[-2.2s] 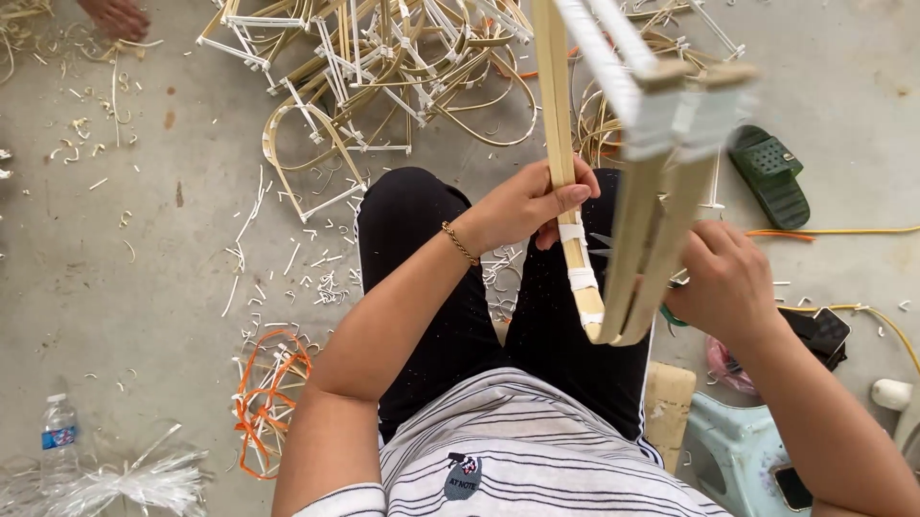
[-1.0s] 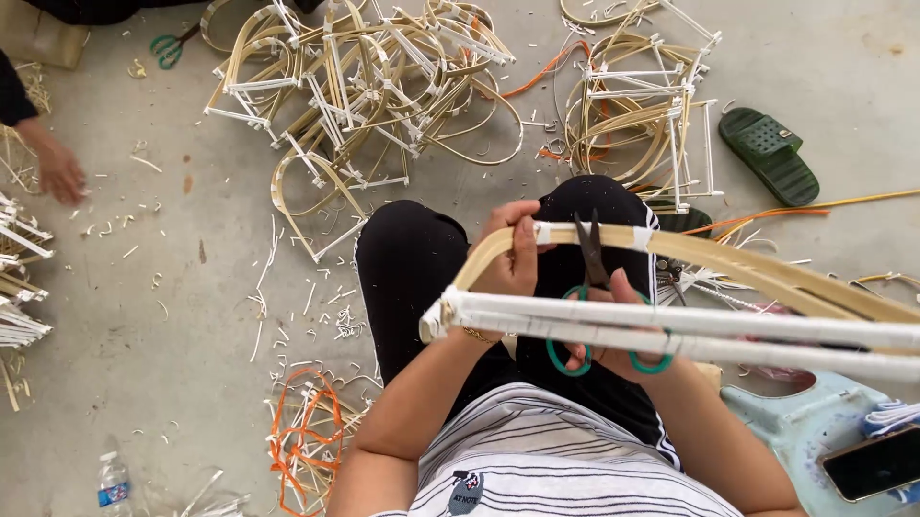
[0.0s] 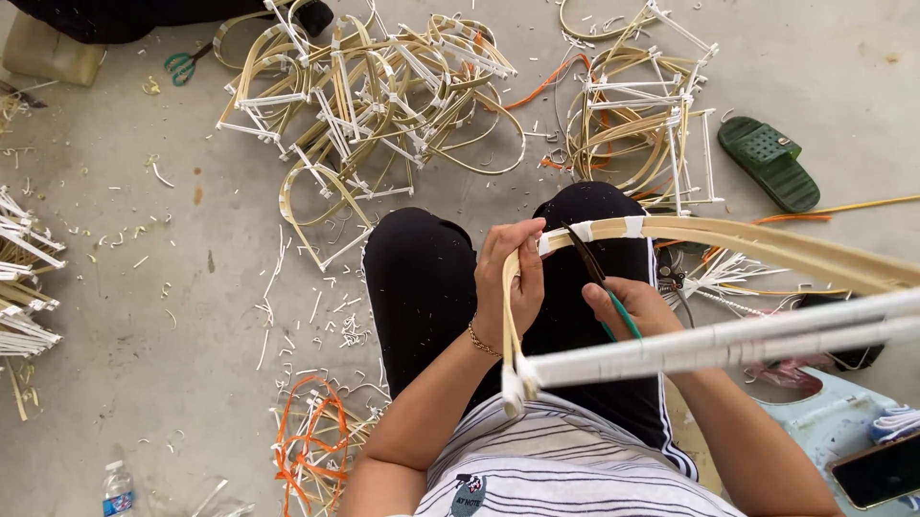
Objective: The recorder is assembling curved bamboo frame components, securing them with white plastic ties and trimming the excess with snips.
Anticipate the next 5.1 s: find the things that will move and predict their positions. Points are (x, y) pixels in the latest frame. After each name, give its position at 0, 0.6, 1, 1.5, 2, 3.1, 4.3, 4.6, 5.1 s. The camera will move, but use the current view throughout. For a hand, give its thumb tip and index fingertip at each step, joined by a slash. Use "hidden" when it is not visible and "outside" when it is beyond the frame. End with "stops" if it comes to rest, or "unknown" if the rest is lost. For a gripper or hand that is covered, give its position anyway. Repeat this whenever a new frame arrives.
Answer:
curved bamboo frame with white crossbars: (676, 287) (689, 265) (678, 194) (422, 95) (323, 63) hidden hidden hidden hidden
green-handled scissors: (604, 287) (603, 275) (613, 285) (688, 317) (666, 351) hidden hidden hidden hidden
curved bamboo frame with white crossbars: hidden hidden hidden hidden hidden hidden (589, 101) (568, 199) (579, 218)
left hand: (530, 235)/(538, 222) (528, 232)/(533, 217) (536, 229)/(542, 214) (442, 165)/(451, 162) (487, 203)/(478, 193) (489, 241)/(477, 227) (498, 194)/(475, 161) (487, 207)/(488, 187) (505, 238)/(515, 221)
right hand: (589, 288)/(600, 317) (592, 301)/(641, 288) (588, 291)/(630, 288) (688, 333)/(710, 321) (656, 226)/(675, 207) (593, 287)/(584, 283) (656, 169)/(631, 194) (614, 293)/(607, 274) (630, 333)/(624, 300)

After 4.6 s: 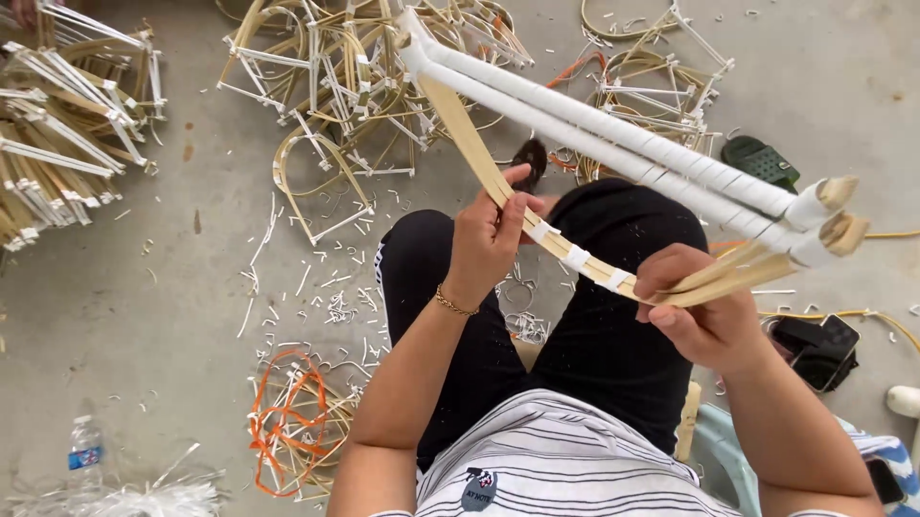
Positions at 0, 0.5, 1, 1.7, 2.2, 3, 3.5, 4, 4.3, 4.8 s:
curved bamboo frame with white crossbars: (618, 201) (623, 222) (730, 211) (692, 235) (589, 282) (563, 314) (565, 325) (555, 343) (550, 347) (555, 329)
left hand: (524, 195)/(527, 171) (536, 229)/(548, 211) (551, 245)/(558, 211) (541, 262)/(546, 234) (509, 228)/(499, 202) (488, 243)/(502, 236) (599, 345)/(606, 315) (619, 353)/(616, 346) (621, 364)/(612, 353) (609, 336)/(616, 319)
right hand: (654, 312)/(646, 289) (660, 355)/(660, 320) (716, 285)/(702, 259) (701, 290)/(688, 251) (646, 319)/(646, 320) (612, 369)/(616, 361) (664, 342)/(645, 345) (640, 367)/(645, 390) (631, 364)/(649, 389) (611, 340)/(610, 369)

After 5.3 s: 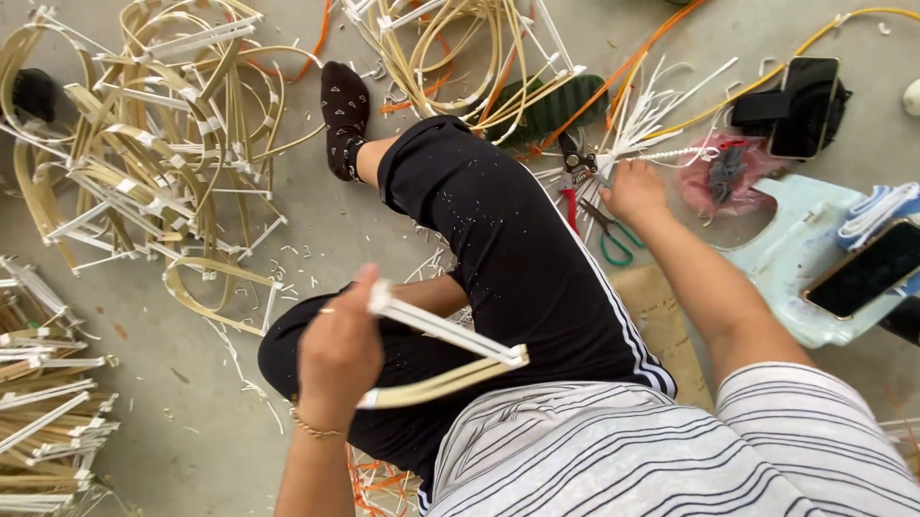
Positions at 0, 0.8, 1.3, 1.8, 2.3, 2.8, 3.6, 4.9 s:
curved bamboo frame with white crossbars: (431, 352) (404, 392) (434, 421) (474, 421) (473, 403) (396, 334) (418, 421) (398, 320)
red-handled pruning shears: (572, 180) (552, 248) (594, 228) (527, 298) (510, 276) (480, 229) (499, 249) (581, 182)
left hand: (364, 304)/(368, 266) (394, 283)/(405, 255) (409, 303)/(427, 278) (436, 304)/(449, 279) (432, 292)/(444, 270) (296, 291)/(285, 263) (408, 310)/(423, 325) (302, 265)/(330, 263)
right hand: (599, 194)/(620, 153) (603, 240)/(590, 211) (616, 288)/(606, 252) (562, 345)/(509, 276) (533, 306)/(505, 260) (487, 312)/(456, 259) (526, 296)/(492, 253) (594, 246)/(559, 201)

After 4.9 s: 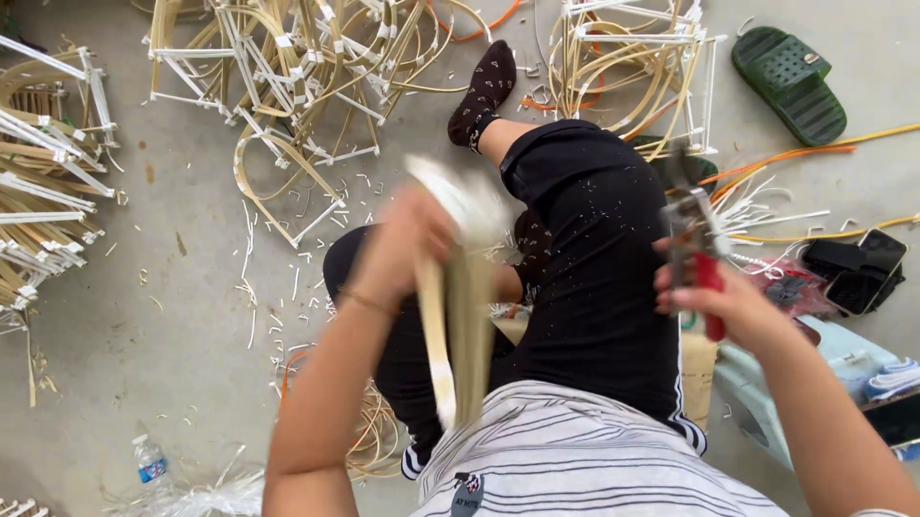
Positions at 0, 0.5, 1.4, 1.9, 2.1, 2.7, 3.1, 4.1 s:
curved bamboo frame with white crossbars: (457, 287) (270, 56) hidden hidden hidden hidden hidden hidden
red-handled pruning shears: (693, 244) (665, 262) hidden hidden hidden hidden hidden hidden
curved bamboo frame with white crossbars: hidden hidden (627, 120) (537, 196) (525, 205) (557, 247) (571, 281) (304, 67)
left hand: (414, 193)/(436, 204) (383, 226)/(376, 228) (494, 226)/(465, 181) (474, 215)/(487, 208) (444, 212)/(451, 189) (437, 242)/(422, 207) (500, 351)/(495, 308) (399, 226)/(375, 207)
right hand: (679, 303)/(656, 254) (659, 277)/(688, 254) (667, 207)/(687, 196) (578, 292)/(594, 275) (567, 310)/(580, 282) (612, 263)/(613, 232) (644, 238)/(624, 204) (701, 172)/(712, 154)

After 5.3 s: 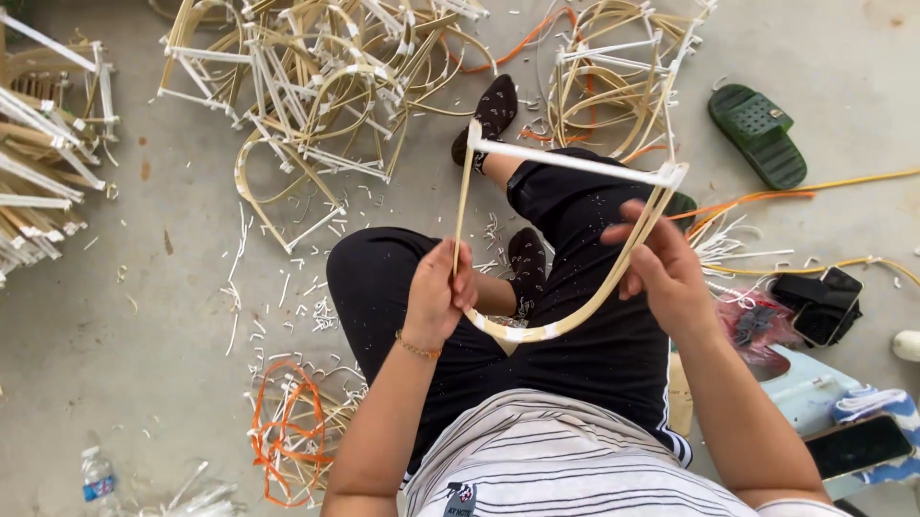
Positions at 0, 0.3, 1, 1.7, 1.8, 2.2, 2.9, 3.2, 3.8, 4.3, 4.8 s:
curved bamboo frame with white crossbars: (561, 230) (552, 265) (544, 282) (534, 208) (441, 163) (282, 56) hidden hidden hidden hidden hidden
curved bamboo frame with white crossbars: hidden hidden hidden hidden hidden (604, 93) (587, 121) (587, 72) (524, 235) (511, 270) (518, 276)
left hand: (444, 243)/(463, 261) (474, 245)/(460, 209) (452, 230)/(449, 196) (460, 244)/(470, 233) (416, 213)/(424, 202) (402, 230)/(385, 221) (406, 242)/(392, 237) (413, 230)/(395, 213) (442, 245)/(428, 218) (429, 226)/(407, 189) (452, 228)/(483, 212)
right hand: (639, 254)/(647, 203) (625, 269)/(612, 244) (607, 348)/(611, 313) (681, 253)/(702, 203) (713, 231)/(740, 186) (652, 199)/(659, 187) (616, 99)/(630, 90) (654, 58)/(652, 82) (598, 212)/(595, 188) (587, 247)/(588, 215) (617, 280)/(612, 263)

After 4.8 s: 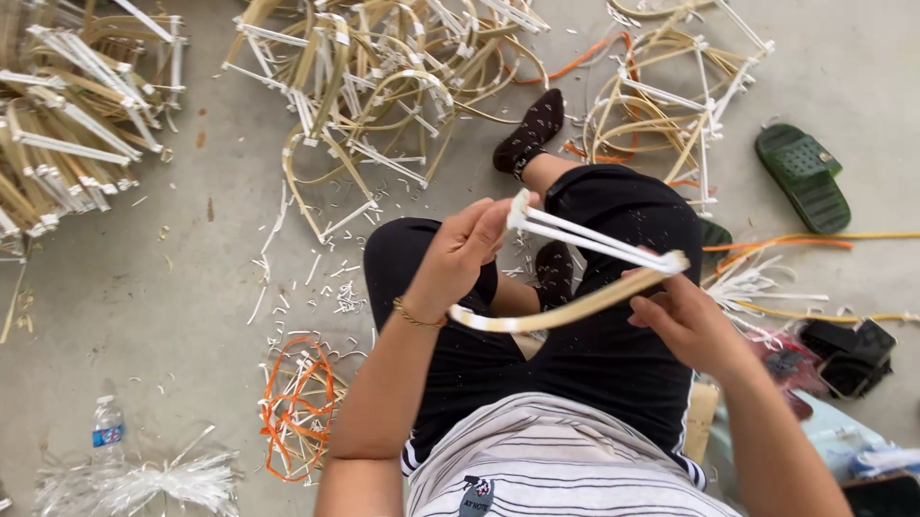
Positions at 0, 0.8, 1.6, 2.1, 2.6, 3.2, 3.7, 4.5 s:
red-handled pruning shears: hidden hidden (652, 319) (648, 336) (657, 287) (714, 318) (635, 360) (602, 327)
curved bamboo frame with white crossbars: (561, 270) (534, 329) (574, 324) (537, 332) (430, 326) (479, 387) (510, 422) (505, 402)
left hand: (500, 214)/(531, 203) (605, 351)/(601, 339) (585, 345)/(594, 304) (530, 265)/(552, 236) (470, 222)/(501, 216) (553, 270)/(574, 256) (574, 313)/(593, 305) (562, 312)/(582, 304)
right hand: (651, 293)/(647, 276) (617, 348)/(634, 377) (666, 313)/(671, 317) (669, 342)/(672, 342) (694, 310)/(705, 285) (687, 379)/(674, 342) (635, 421)/(630, 336) (619, 374)/(615, 332)

